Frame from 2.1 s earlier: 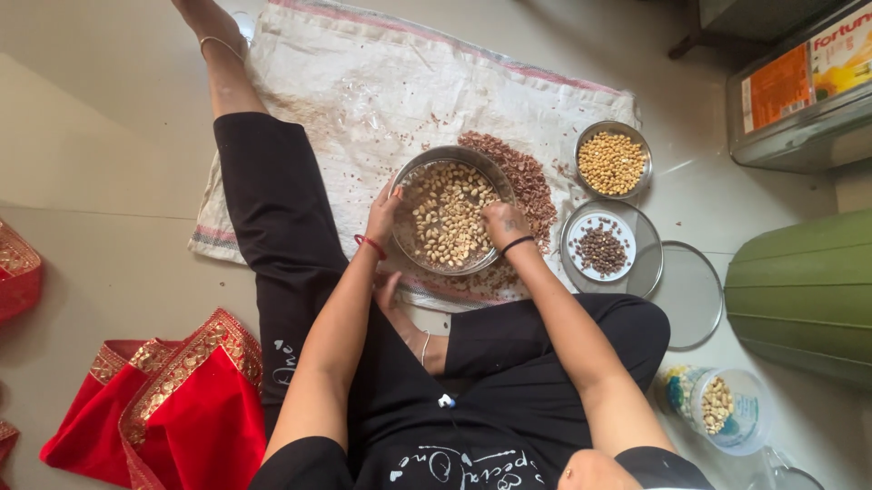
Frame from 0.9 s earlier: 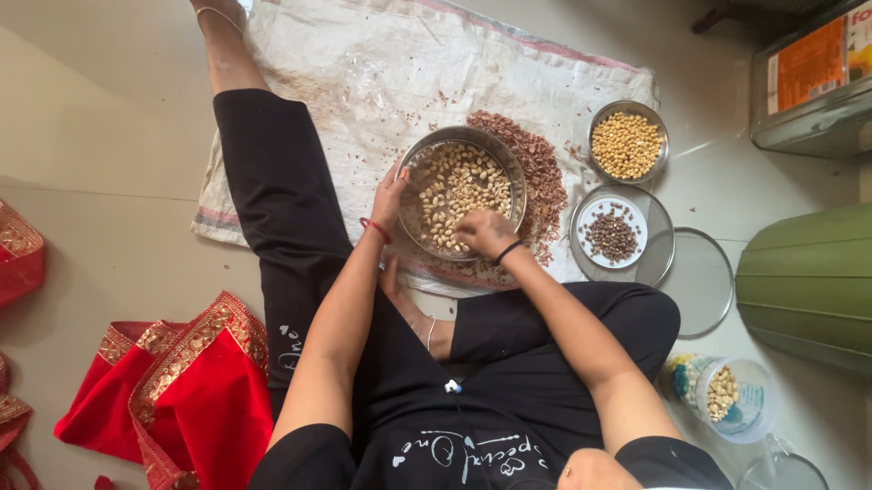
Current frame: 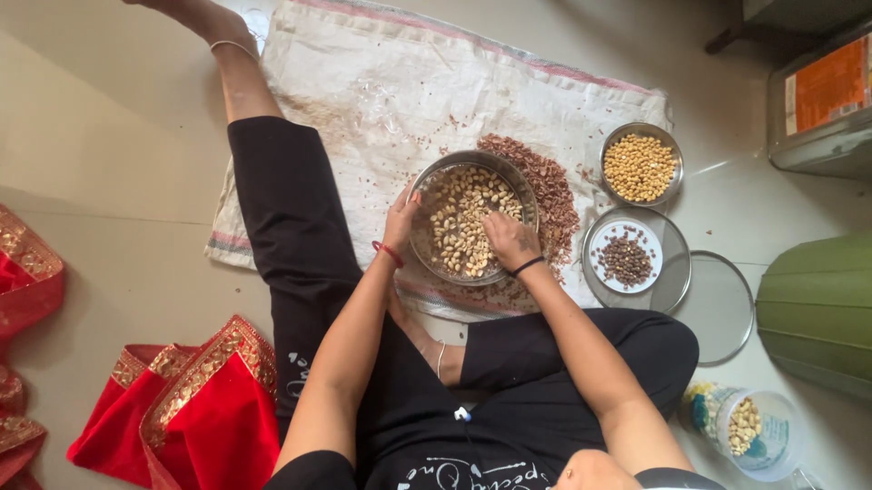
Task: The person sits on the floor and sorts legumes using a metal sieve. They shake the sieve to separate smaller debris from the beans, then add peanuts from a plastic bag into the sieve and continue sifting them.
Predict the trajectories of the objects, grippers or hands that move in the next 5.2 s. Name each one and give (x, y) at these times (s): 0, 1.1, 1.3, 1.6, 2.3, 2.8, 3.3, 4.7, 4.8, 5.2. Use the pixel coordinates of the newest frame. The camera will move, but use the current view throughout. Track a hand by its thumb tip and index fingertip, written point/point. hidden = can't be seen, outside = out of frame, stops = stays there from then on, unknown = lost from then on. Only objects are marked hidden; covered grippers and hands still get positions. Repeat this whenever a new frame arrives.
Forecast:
right hand: (489, 225)/(490, 223) (498, 203)/(496, 211) (493, 208)/(489, 205) (448, 246)/(432, 236) (478, 242)/(478, 237) (492, 210)/(498, 220) (483, 222)/(485, 226) (500, 242)/(501, 240) (501, 238)/(502, 237) (481, 262)/(489, 261)

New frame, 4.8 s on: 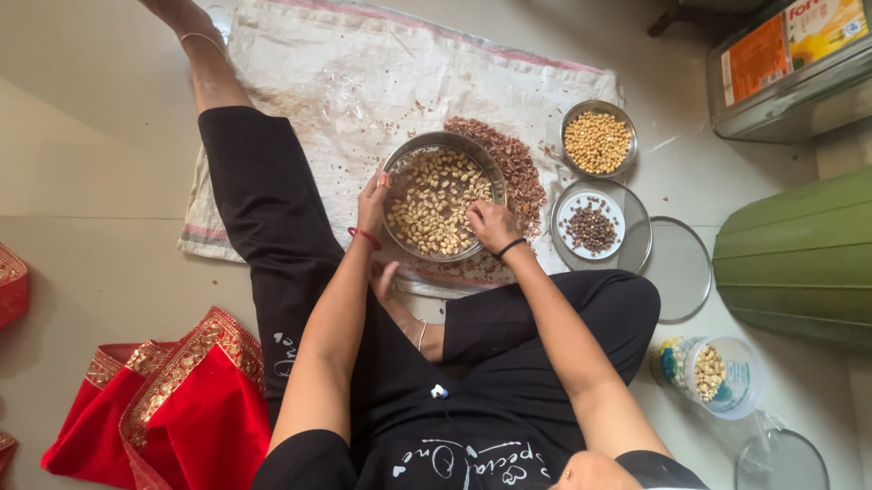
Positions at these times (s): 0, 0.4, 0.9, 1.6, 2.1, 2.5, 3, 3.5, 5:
round metal sieve with peanuts: (443, 196) (442, 194) (442, 195) (445, 196) (446, 196) (445, 192) (461, 172) (466, 170) (439, 165)
left hand: (385, 177)/(386, 164) (384, 178)/(385, 163) (384, 179)/(384, 164) (386, 180)/(386, 165) (389, 175)/(388, 165) (386, 177)/(390, 161) (389, 160)/(402, 153) (382, 163)/(395, 157) (383, 160)/(388, 148)
right hand: (470, 212)/(471, 212) (453, 238)/(460, 237) (455, 231)/(460, 232) (439, 237)/(423, 212) (481, 200)/(466, 177) (500, 166)/(509, 154) (523, 158)/(520, 158) (528, 158)/(517, 154) (555, 164)/(558, 152)

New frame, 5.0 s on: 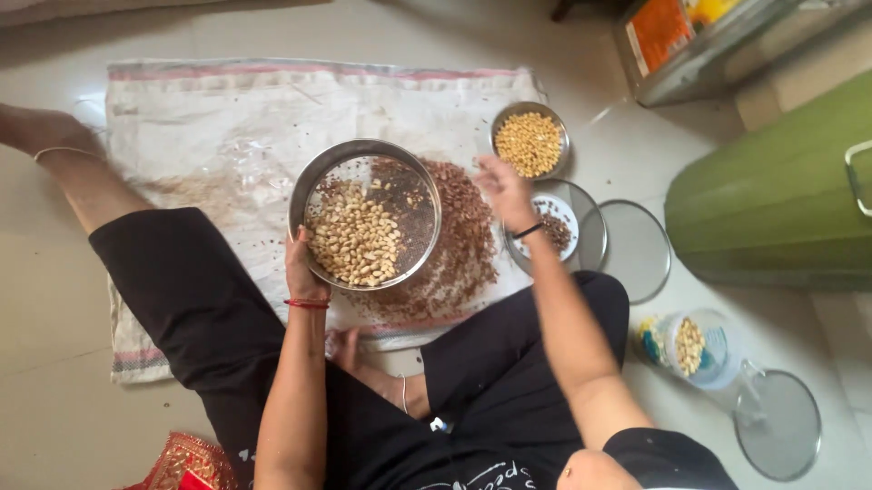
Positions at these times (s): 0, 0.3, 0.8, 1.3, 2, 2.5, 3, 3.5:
round metal sieve with peanuts: (365, 215) (369, 218) (363, 227) (365, 237) (371, 227) (397, 241) stops
small white plate of dark seeds: (548, 229) (548, 229) (553, 225) (588, 235) (579, 232) stops
round metal mesh disc: (559, 230) (559, 230) (564, 228) (604, 240) (592, 235) stops
left hand: (302, 230)/(306, 214) (305, 230)/(314, 214) (299, 244)/(302, 232) (297, 255)/(300, 234) (326, 260)/(296, 229) (349, 265)/(331, 225) stops
right hand: (482, 180)/(482, 165) (593, 204)/(598, 197) (604, 221)/(609, 213) (640, 215)/(651, 197) (437, 228)/(445, 199) (389, 266)/(389, 257) (395, 248)/(397, 245) (382, 253)/(397, 261)

